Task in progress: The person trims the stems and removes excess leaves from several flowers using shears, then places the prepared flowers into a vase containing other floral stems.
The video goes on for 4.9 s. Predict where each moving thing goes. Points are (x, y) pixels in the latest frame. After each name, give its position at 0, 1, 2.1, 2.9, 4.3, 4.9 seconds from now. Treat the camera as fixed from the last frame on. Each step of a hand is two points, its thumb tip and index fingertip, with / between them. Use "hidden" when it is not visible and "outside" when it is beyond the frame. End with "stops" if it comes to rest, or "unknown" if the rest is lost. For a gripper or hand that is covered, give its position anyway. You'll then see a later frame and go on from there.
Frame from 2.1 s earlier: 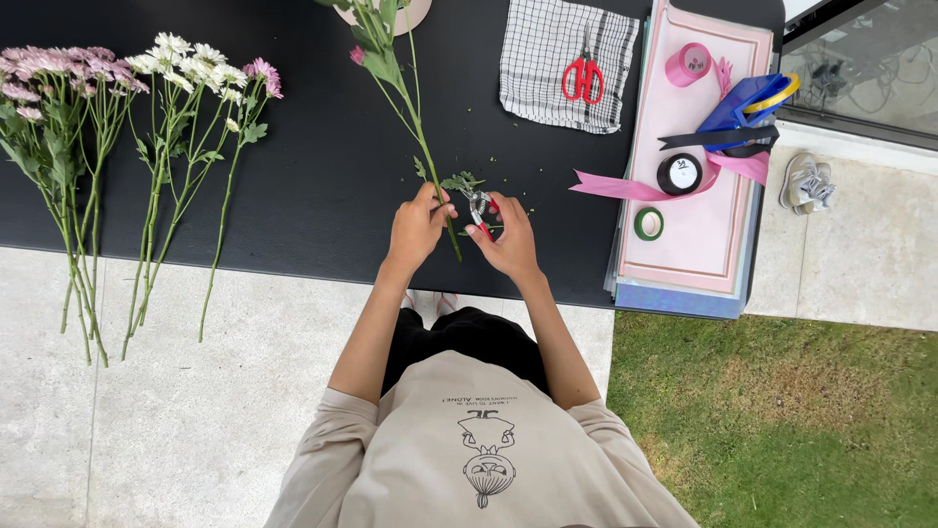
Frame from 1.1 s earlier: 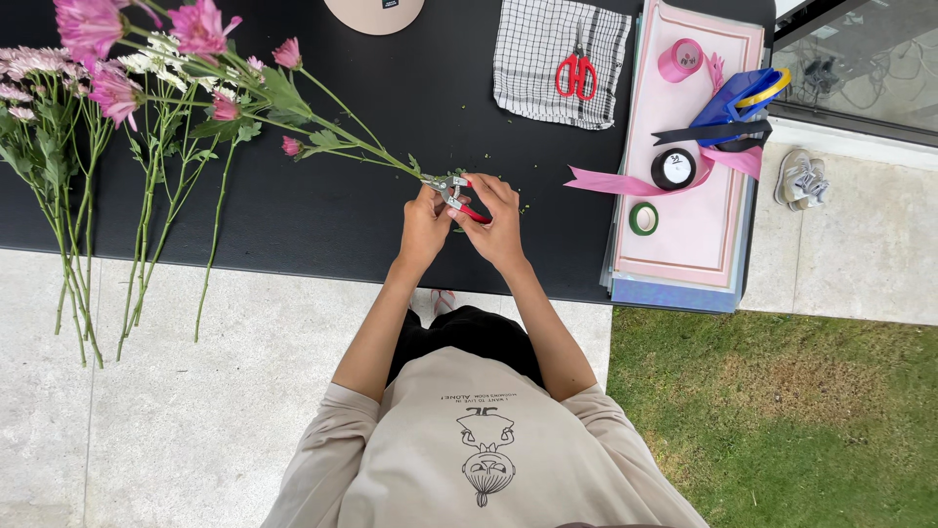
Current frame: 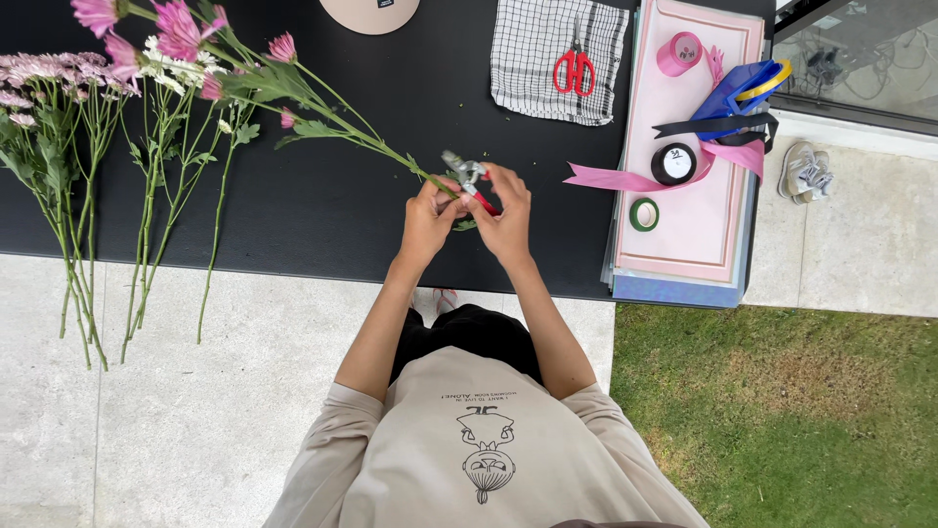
pink chrysanthemum stem with buds: (337, 129) (293, 137) (314, 136) (296, 144) (310, 115) (361, 128)
red-handled pruning shears: (473, 183) (490, 198) (493, 198) (519, 201) (518, 201) (496, 218)
left hand: (463, 199)/(458, 188) (432, 170)/(432, 166) (449, 178)/(450, 174) (419, 160)/(415, 157) (422, 165)/(419, 159) (384, 233)/(385, 223)
right hand: (463, 195)/(479, 164) (480, 215)/(501, 178) (486, 210)/(501, 183) (512, 210)/(537, 182) (504, 210)/(521, 200) (487, 233)/(513, 208)

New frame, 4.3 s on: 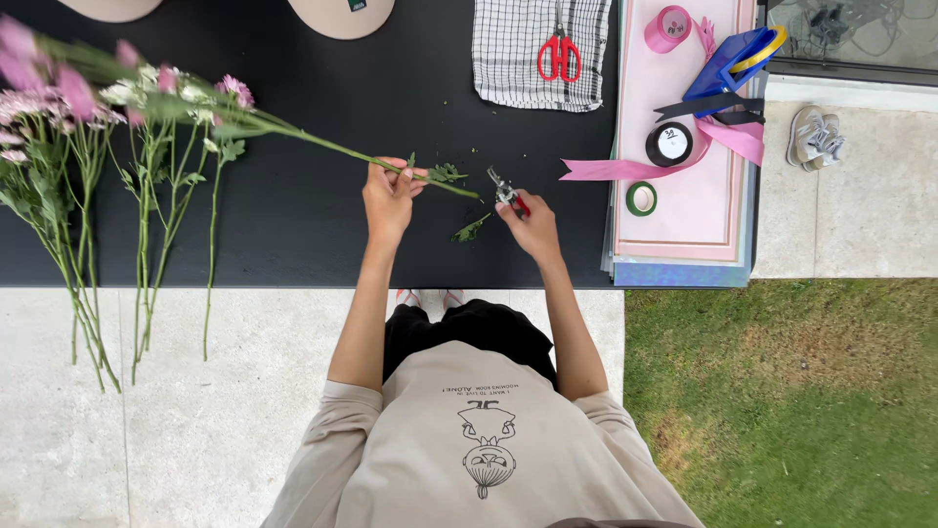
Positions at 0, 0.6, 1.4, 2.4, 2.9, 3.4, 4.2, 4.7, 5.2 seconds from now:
pink chrysanthemum stem with buds: (286, 132) (344, 136) (297, 197) (266, 199) (269, 202) (259, 196) (256, 169) stops
red-handled pruning shears: (509, 195) (490, 214) (494, 206) stops
left hand: (406, 169)/(402, 163) (377, 240)/(377, 230) (301, 296)/(300, 272) (239, 277)/(228, 264) (244, 276)/(236, 261) (237, 229)/(231, 219) outside outside outside
right hand: (495, 206)/(512, 194) (482, 229)/(506, 201) (337, 240)/(329, 228) (238, 236)/(249, 231) (239, 235)/(250, 234) (295, 200)/(294, 199) outside outside outside

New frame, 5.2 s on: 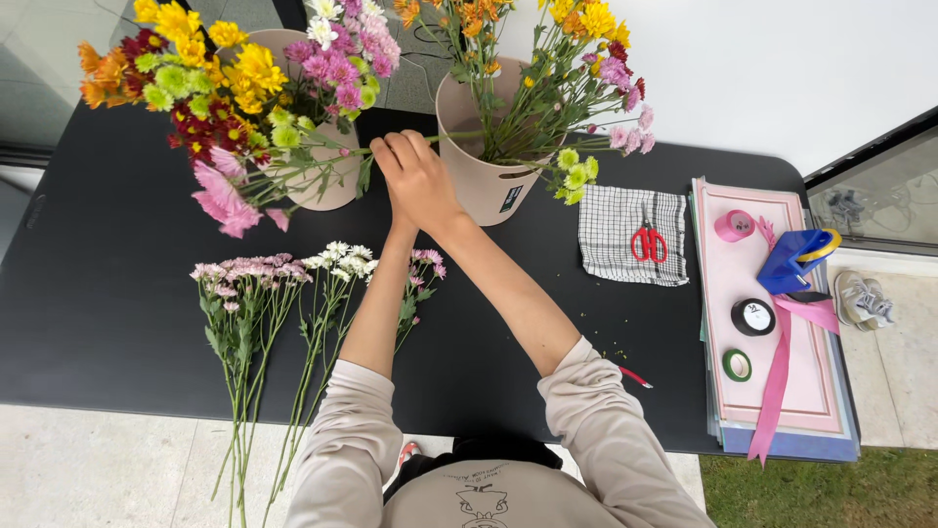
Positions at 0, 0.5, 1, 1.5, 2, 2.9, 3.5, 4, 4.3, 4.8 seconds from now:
pink chrysanthemum stem: (359, 151) (364, 168) (382, 196) (242, 431) outside outside outside outside outside outside
left hand: (390, 157)/(402, 145) (405, 199)/(409, 192) (378, 293)/(389, 278) (347, 381)/(357, 378) outside outside outside outside outside outside
right hand: (418, 139)/(410, 133) (401, 164)/(397, 160) (412, 199)/(397, 188) (264, 438)/(251, 434) outside outside outside outside outside outside

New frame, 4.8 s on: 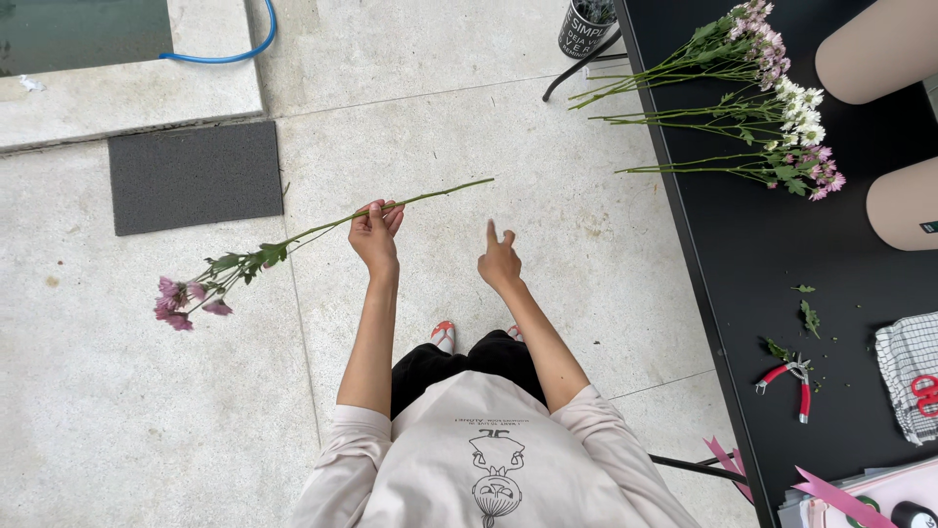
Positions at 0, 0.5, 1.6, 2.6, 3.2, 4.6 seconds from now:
pink chrysanthemum stem: (325, 227) (332, 214) (689, 229) (784, 240) (793, 236) (797, 228)
red-handled pruning shears: (793, 375) (793, 375) (799, 378) (801, 398) (808, 388) (799, 387)
left hand: (373, 205)/(381, 202) (386, 198)/(394, 196) (729, 282)/(727, 275) (800, 292)/(801, 286) stops
right hand: (487, 259)/(491, 222) (491, 254)/(509, 231) (759, 366)/(765, 379) (774, 404)/(779, 383) (780, 390)/(785, 375) (772, 384)/(779, 383)

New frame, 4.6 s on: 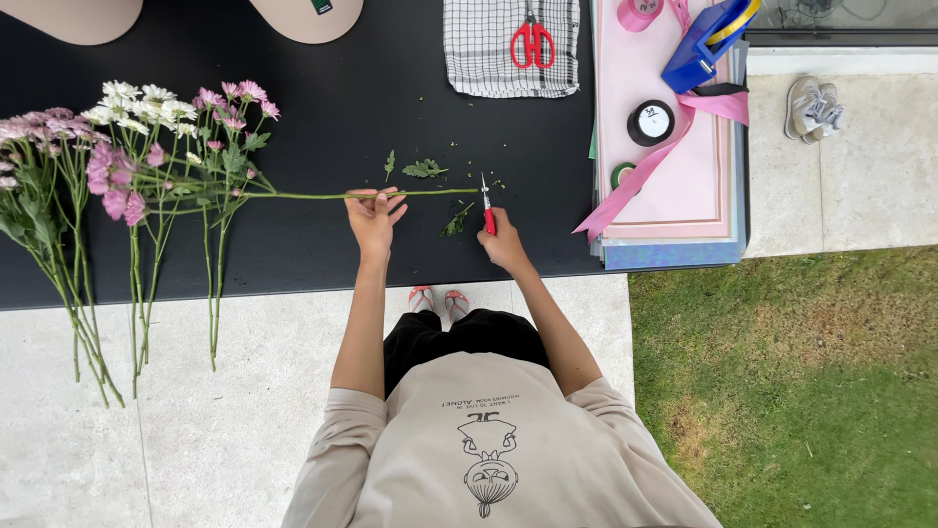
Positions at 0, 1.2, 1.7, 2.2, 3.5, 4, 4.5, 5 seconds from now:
pink chrysanthemum stem: (293, 195) (333, 141) (338, 139) (329, 148) (310, 163) (309, 162) (296, 169) (304, 167)
red-handled pruning shears: (488, 210) (474, 207) (486, 200) (466, 200) (466, 198) (467, 198) (502, 187) (485, 196)
left hand: (380, 194)/(373, 191) (408, 177)/(401, 162) (408, 173)/(411, 165) (407, 172)/(412, 166) (395, 176)/(389, 176) (393, 176)/(387, 176) (376, 176)/(369, 176) (367, 174)/(361, 172)
right hand: (480, 236)/(484, 216) (472, 230)/(496, 196) (480, 224)/(509, 188) (463, 226)/(490, 181) (476, 217)/(484, 180) (478, 214)/(484, 183) (495, 213)/(521, 175) (490, 215)/(505, 178)

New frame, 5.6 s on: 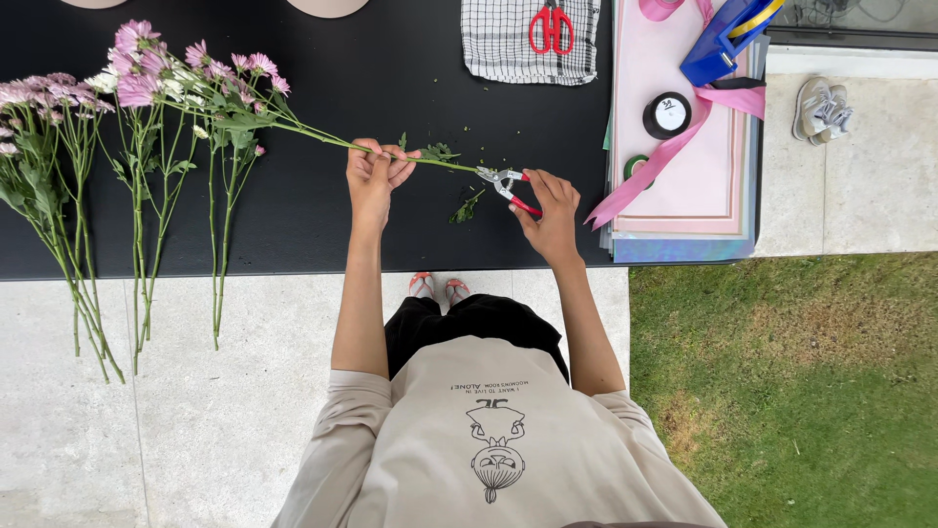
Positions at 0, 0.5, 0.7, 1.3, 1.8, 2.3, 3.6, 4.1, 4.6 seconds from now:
pink chrysanthemum stem: (322, 138) (324, 133) (315, 136) (312, 145) (273, 208) (205, 420) outside (141, 323) (241, 201)
red-handled pruning shears: (506, 183) (502, 182) (534, 167) (513, 197) (506, 195) stops
left hand: (386, 154)/(378, 150) (387, 152)/(380, 150) (378, 150)/(371, 148) (377, 152)/(376, 148) (345, 195)/(343, 190) (227, 385)/(223, 385) outside (195, 387)/(188, 377) (241, 265)/(244, 252)
right hand: (510, 205)/(523, 171) (511, 200)/(520, 171) (526, 188)/(547, 160) (500, 218)/(533, 190) (493, 215)/(527, 183) (345, 288)/(308, 258) (297, 410)/(291, 391) (256, 341)/(241, 329) (241, 235)/(235, 232)

